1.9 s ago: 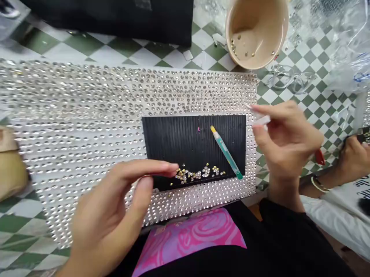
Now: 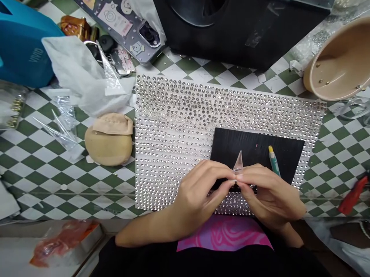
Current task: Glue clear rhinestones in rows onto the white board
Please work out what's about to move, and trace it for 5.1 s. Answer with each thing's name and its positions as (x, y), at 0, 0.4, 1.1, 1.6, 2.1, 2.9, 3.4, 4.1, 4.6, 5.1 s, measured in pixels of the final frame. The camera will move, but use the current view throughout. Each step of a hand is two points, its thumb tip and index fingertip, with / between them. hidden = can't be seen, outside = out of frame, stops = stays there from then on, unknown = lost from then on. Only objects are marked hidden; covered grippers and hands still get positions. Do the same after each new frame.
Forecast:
small clear plastic glue cone: (238, 165) (239, 171) (244, 178) (251, 187) (257, 200) (254, 205) (255, 215) (272, 231) (309, 222) (359, 192)
left hand: (231, 182)/(237, 179) (232, 184)/(237, 182) (237, 198)/(243, 201) (243, 208)/(249, 214) (247, 219)/(254, 226) (241, 214)/(247, 207) (250, 220)/(251, 219) (276, 251)/(265, 237) (322, 242)/(303, 234) (302, 180)/(316, 193)
right hand: (239, 185)/(238, 178) (240, 186)/(240, 180) (249, 198)/(246, 200) (248, 207)/(253, 211) (252, 213)/(258, 222) (250, 218)/(275, 240) (253, 221)/(270, 242) (266, 239)/(289, 267) (298, 224)/(308, 221) (352, 187)/(358, 186)

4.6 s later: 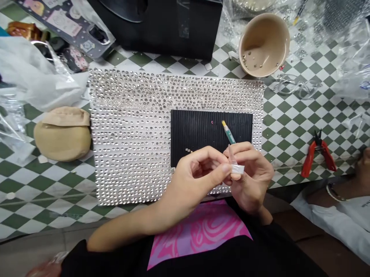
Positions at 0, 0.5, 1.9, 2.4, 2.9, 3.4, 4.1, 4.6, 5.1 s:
small clear plastic glue cone: (235, 164) (275, 135) (265, 109) (268, 109) (266, 111) (271, 110) (270, 109) (261, 108) (262, 109)
left hand: (242, 175)/(230, 174) (234, 135)/(248, 145) (215, 127)/(229, 140) (215, 128)/(229, 140) (215, 127)/(228, 140) (215, 127)/(229, 139) (217, 127)/(230, 138) (218, 129)/(230, 140) (217, 128)/(231, 142)
right hand: (230, 170)/(233, 162) (270, 133)/(273, 130) (270, 106)/(265, 110) (274, 106)/(267, 110) (274, 107)/(266, 111) (278, 106)/(271, 111) (277, 106)/(269, 111) (269, 103)/(262, 112) (269, 105)/(262, 112)

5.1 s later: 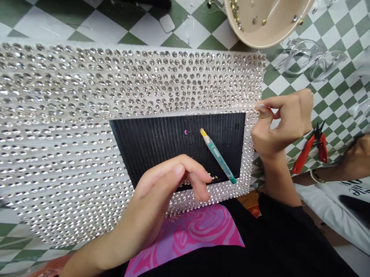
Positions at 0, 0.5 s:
small clear plastic glue cone: (260, 108) (303, 88)
left hand: (189, 159)/(211, 185) (196, 175)/(219, 188)
right hand: (272, 103)/(260, 112) (305, 93)/(307, 86)

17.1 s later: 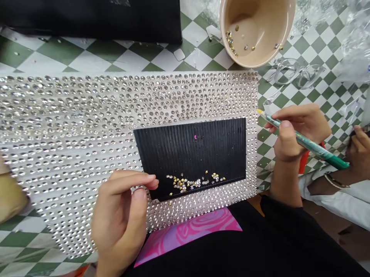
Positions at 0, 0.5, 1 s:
green wax picker pencil with yellow tip: (304, 141) (294, 124) (312, 118)
right hand: (280, 121)/(275, 116) (279, 115)/(293, 95) (290, 107)/(288, 92)

